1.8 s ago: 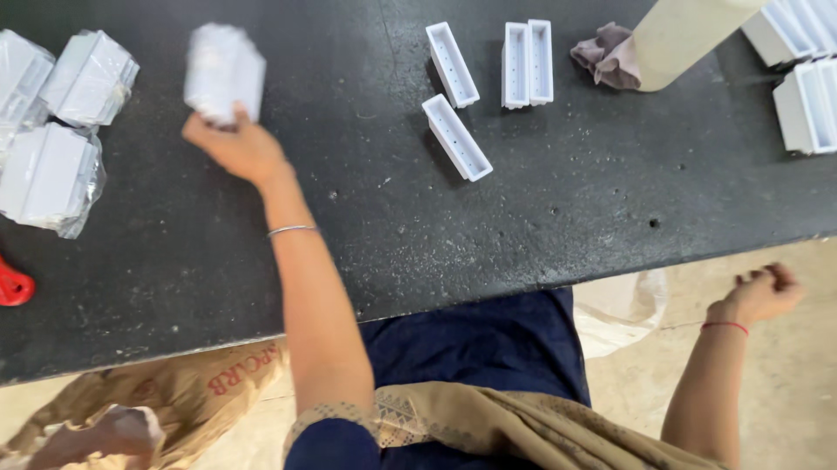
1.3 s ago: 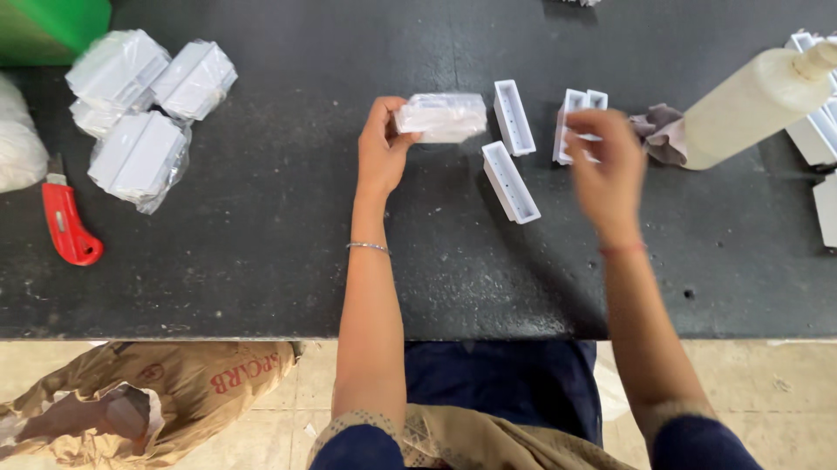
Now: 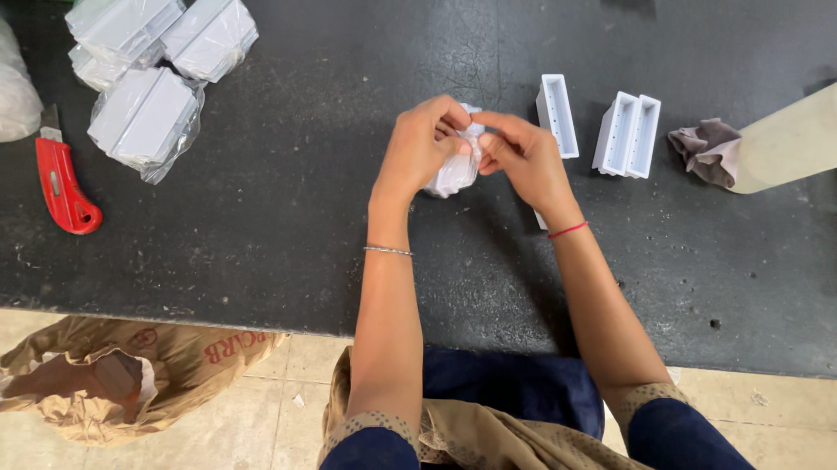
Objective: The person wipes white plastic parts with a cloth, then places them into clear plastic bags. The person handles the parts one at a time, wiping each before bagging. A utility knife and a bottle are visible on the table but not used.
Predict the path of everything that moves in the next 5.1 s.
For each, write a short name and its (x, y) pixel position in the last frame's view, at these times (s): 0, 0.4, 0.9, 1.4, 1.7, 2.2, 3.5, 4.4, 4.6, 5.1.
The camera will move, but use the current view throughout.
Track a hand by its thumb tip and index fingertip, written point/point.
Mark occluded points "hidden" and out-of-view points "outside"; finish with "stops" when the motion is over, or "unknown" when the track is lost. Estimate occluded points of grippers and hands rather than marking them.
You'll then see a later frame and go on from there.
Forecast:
clear plastic bag: (454, 157) (451, 153) (431, 131) (440, 134) (457, 137) (454, 141) (482, 128) stops
white plastic tray part: (455, 167) (451, 165) (432, 138) (438, 138) (454, 143) (449, 146) (463, 142) (467, 138) stops
white plastic tray part: hidden hidden (423, 116) (434, 114) (451, 117) (445, 122) hidden hidden hidden hidden
left hand: (464, 141)/(462, 123) (456, 138)/(458, 126) (395, 99)/(390, 81) (415, 102)/(433, 96) (464, 130)/(452, 114) (446, 107)/(438, 99) (497, 98)/(498, 91) (509, 115)/(510, 108) (504, 108)/(506, 101) (513, 113)/(514, 107)
right hand: (486, 135)/(475, 121) (471, 155)/(474, 147) (470, 160)/(473, 153) (463, 160)/(467, 132) (477, 142)/(484, 136) (495, 139)/(489, 140) (499, 120)/(488, 131) (506, 128)/(506, 123) (509, 133)/(513, 127) (496, 151)/(503, 136)

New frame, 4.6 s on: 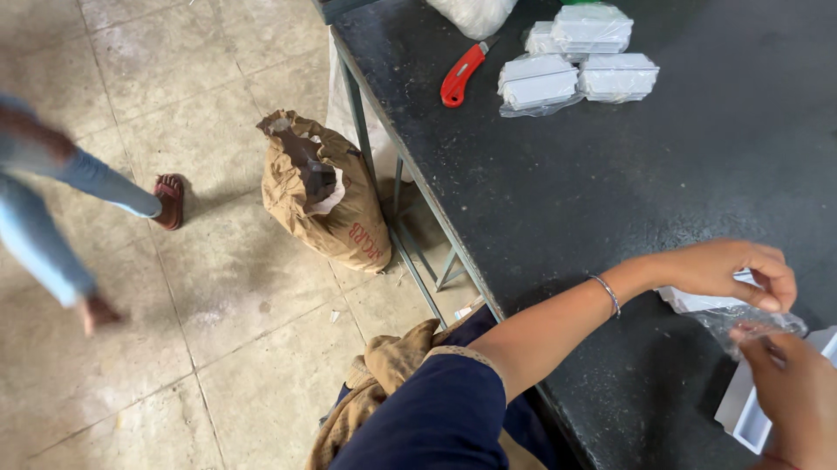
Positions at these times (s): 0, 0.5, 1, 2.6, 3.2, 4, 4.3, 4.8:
clear plastic bag: (732, 311) (734, 312) (740, 293) (741, 298) (761, 283) (749, 201) (746, 205) (745, 214)
white plastic tray part: (706, 299) (702, 301) (720, 292) (723, 304) (759, 317) (744, 306) (731, 312) (733, 326)
white plastic tray part: hidden hidden (742, 262) (739, 281) (733, 258) (681, 207) (687, 212) (689, 221)
left hand: (774, 315)/(780, 312) (783, 326)/(787, 322) (779, 261)/(734, 258) (816, 254)/(804, 235) (808, 238)/(788, 238) (685, 149)/(691, 156) (683, 158)/(698, 163) (686, 165)/(695, 167)
right hand: (737, 336)/(743, 336) (712, 335)/(730, 332) (723, 327)/(746, 311) (760, 309)/(777, 305) (784, 321)/(795, 322) (749, 334)/(770, 345) (739, 324)/(769, 330) (768, 330)/(779, 328)

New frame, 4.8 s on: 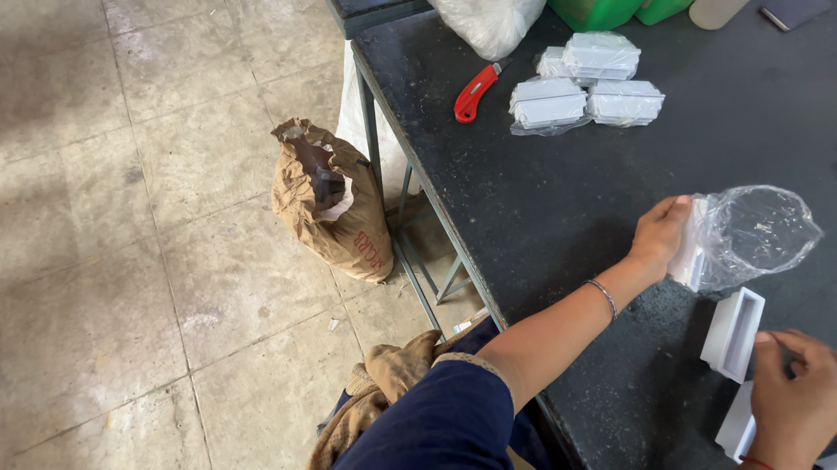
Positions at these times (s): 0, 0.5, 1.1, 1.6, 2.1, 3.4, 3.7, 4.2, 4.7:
clear plastic bag: (745, 239) (751, 264) (761, 308) (757, 350) (748, 334) (771, 314) (758, 328) (761, 347) (763, 347)
white plastic tray part: (691, 243) (697, 254) (723, 285) (736, 318) (722, 308) (732, 298) (723, 301) (735, 323) (734, 328)
left hand: (690, 189)/(698, 191) (714, 203)/(722, 209) (766, 243)/(762, 255) (794, 291)/(793, 292) (768, 280)/(760, 274) (767, 256)/(759, 255) (772, 261)/(762, 259) (797, 293)/(792, 286) (796, 287)/(782, 287)
right hand: (767, 354)/(777, 353) (791, 351)/(797, 350) (818, 365)/(806, 343) (775, 344)/(782, 346) (791, 361)/(808, 351) (769, 349)/(786, 322) (762, 342)/(767, 336) (740, 335)/(765, 335) (738, 340)/(785, 338)

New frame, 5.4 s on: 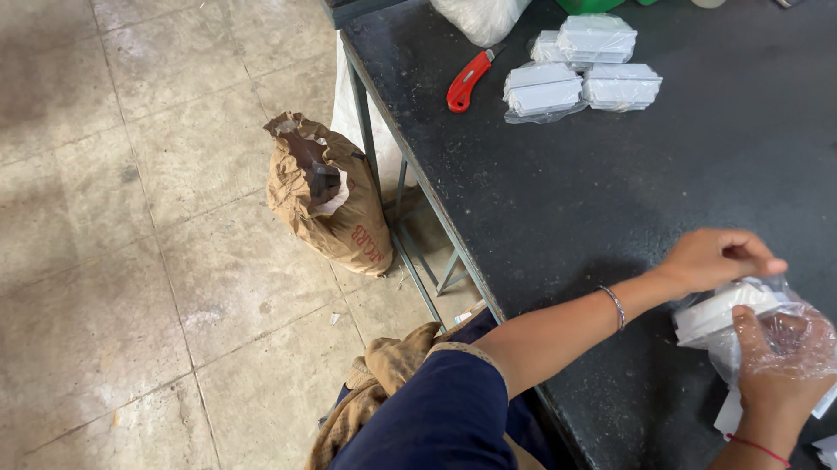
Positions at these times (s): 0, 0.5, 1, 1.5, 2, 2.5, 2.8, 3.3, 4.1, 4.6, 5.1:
clear plastic bag: (758, 333) (750, 273) (757, 286) (774, 290) (752, 264) (724, 242) (708, 248) (674, 249) (686, 292) (782, 467) outside
white plastic tray part: (732, 312) (741, 304) (743, 307) (768, 309) (806, 323) outside outside outside (772, 450) stops
left hand: (805, 271)/(784, 273) (790, 238)/(750, 244) (772, 309)/(762, 284) (795, 296)/(793, 281) (727, 234)/(738, 219) (737, 269)/(700, 238) (695, 270)/(687, 235) (656, 250)/(662, 234) (680, 271)/(686, 261) (712, 423)/(766, 451) (673, 288)/(709, 304)
right hand: (735, 320)/(780, 320) (745, 321)/(793, 309) (751, 323)/(804, 309) (754, 316)/(782, 310) (795, 345)/(803, 344) (810, 370)/(815, 366) outside outside (753, 423)/(821, 416) outside/(805, 465) outside

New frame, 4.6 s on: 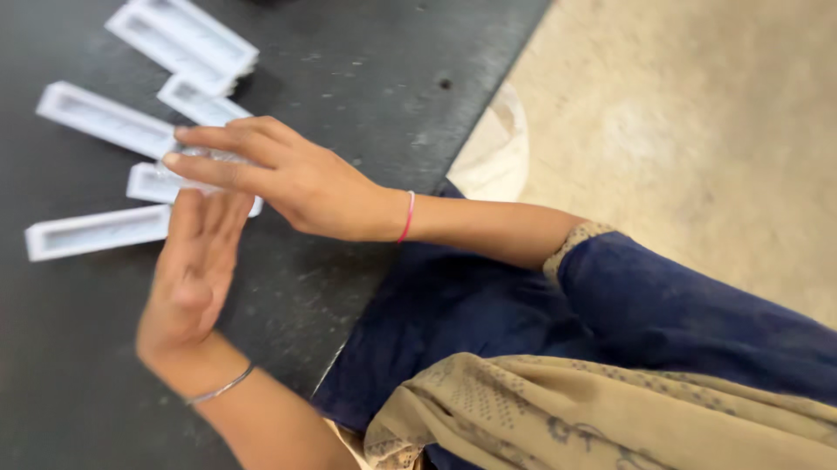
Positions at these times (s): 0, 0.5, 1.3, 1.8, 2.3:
clear plastic bag: (203, 167) (580, 31) hidden hidden hidden
left hand: (183, 296)/(204, 168) (60, 320)/(74, 233) unknown
right hand: (265, 185)/(181, 155) (587, 13)/(579, 26) (584, 39)/(589, 20) outside outside

